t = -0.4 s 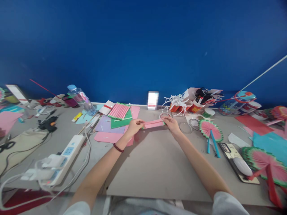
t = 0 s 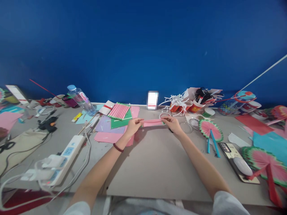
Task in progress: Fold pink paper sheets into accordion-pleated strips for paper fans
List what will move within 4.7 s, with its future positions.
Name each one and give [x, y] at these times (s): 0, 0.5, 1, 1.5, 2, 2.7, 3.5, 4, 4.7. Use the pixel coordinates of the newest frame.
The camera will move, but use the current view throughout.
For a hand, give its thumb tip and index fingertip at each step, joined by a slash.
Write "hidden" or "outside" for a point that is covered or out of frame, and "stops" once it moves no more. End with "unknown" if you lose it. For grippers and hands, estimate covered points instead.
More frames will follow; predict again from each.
left hand: [144, 122]/[144, 120] [144, 123]/[144, 123] [146, 122]/[146, 122] [147, 126]/[146, 124] [145, 126]/[146, 126] [144, 126]/[145, 128] [144, 124]/[144, 124] [143, 126]/[145, 126] [143, 128]/[148, 125]
right hand: [162, 119]/[161, 118] [162, 119]/[161, 119] [162, 121]/[162, 122] [162, 121]/[162, 122] [161, 122]/[161, 124] [161, 121]/[161, 123] [162, 123]/[161, 123] [161, 125]/[159, 126] [158, 126]/[156, 126]

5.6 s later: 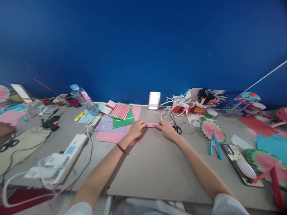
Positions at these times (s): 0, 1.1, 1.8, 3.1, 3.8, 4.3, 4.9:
left hand: [142, 127]/[147, 127] [143, 125]/[144, 126] [143, 124]/[144, 127] [143, 126]/[144, 125] [143, 126]/[143, 128] [142, 126]/[144, 126] [145, 132]/[147, 124]
right hand: [160, 128]/[153, 125] [162, 125]/[158, 125] [162, 124]/[160, 125] [163, 126]/[162, 127] [163, 125]/[162, 127] [162, 128]/[160, 127] [160, 130]/[158, 124]

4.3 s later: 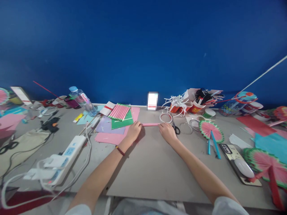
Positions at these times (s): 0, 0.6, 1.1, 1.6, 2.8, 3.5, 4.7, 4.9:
pink folded paper with green edges: [151, 125] [151, 125] [151, 125] [152, 125] [155, 130] [154, 131] [155, 135] [154, 128]
left hand: [140, 127]/[143, 127] [144, 132]/[146, 125] [147, 134]/[148, 127] [146, 127]/[146, 127] [155, 128]/[156, 123] [154, 128]/[155, 123] [154, 129]/[157, 126] [154, 129]/[156, 126]
right hand: [161, 128]/[159, 128] [159, 130]/[156, 125] [156, 132]/[155, 125] [159, 126]/[157, 125] [157, 125]/[159, 123] [155, 128]/[156, 127] stops

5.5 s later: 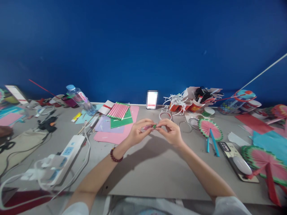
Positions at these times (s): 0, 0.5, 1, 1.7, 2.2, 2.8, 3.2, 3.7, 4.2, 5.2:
pink folded paper with green edges: [154, 127] [154, 128] [153, 134] [153, 140] [152, 139] [149, 140] [152, 136] [151, 136] [151, 136] [154, 132]
left hand: [153, 128]/[156, 125] [153, 129]/[157, 126] [154, 130]/[157, 127] [156, 128]/[153, 125] [159, 129]/[159, 131] [158, 128]/[157, 132] [157, 128]/[159, 128] [158, 129]/[157, 133] [157, 128]/[157, 132] [158, 131]/[157, 134]

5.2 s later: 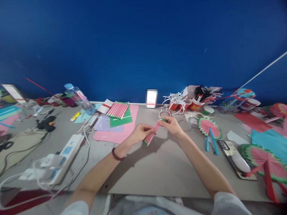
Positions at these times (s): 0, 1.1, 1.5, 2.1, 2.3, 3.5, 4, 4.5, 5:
pink folded paper with green edges: [153, 131] [157, 127] [156, 125] [158, 123] [158, 123] [160, 122] [156, 121] [156, 123] [149, 126]
left hand: [157, 130]/[156, 133] [157, 129]/[157, 132] [157, 128]/[155, 134] [154, 127]/[154, 128] [153, 127]/[153, 130] [154, 125]/[155, 128] [150, 122]/[150, 125] [150, 124]/[149, 127] [151, 124]/[151, 125]
right hand: [157, 122]/[159, 124] [157, 122]/[159, 124] [157, 123]/[158, 124] [160, 123]/[161, 123] [160, 122]/[160, 123] [159, 120]/[161, 124] [166, 113]/[162, 116] [164, 115]/[160, 117] [164, 118]/[152, 116]

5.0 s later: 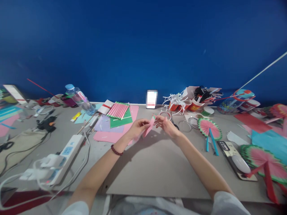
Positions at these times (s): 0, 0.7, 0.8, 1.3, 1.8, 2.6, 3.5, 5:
left hand: [151, 125]/[151, 125] [142, 118]/[147, 121] [143, 119]/[148, 120] [146, 124]/[147, 124] [143, 124]/[145, 125] [147, 129]/[149, 128] [144, 127]/[147, 127] [143, 127]/[145, 126]
right hand: [164, 118]/[152, 117] [157, 124]/[156, 126] [158, 123]/[156, 126] [160, 126]/[156, 127] [160, 123]/[158, 124] [158, 127]/[154, 126] [158, 124]/[157, 125] [159, 125]/[158, 126]

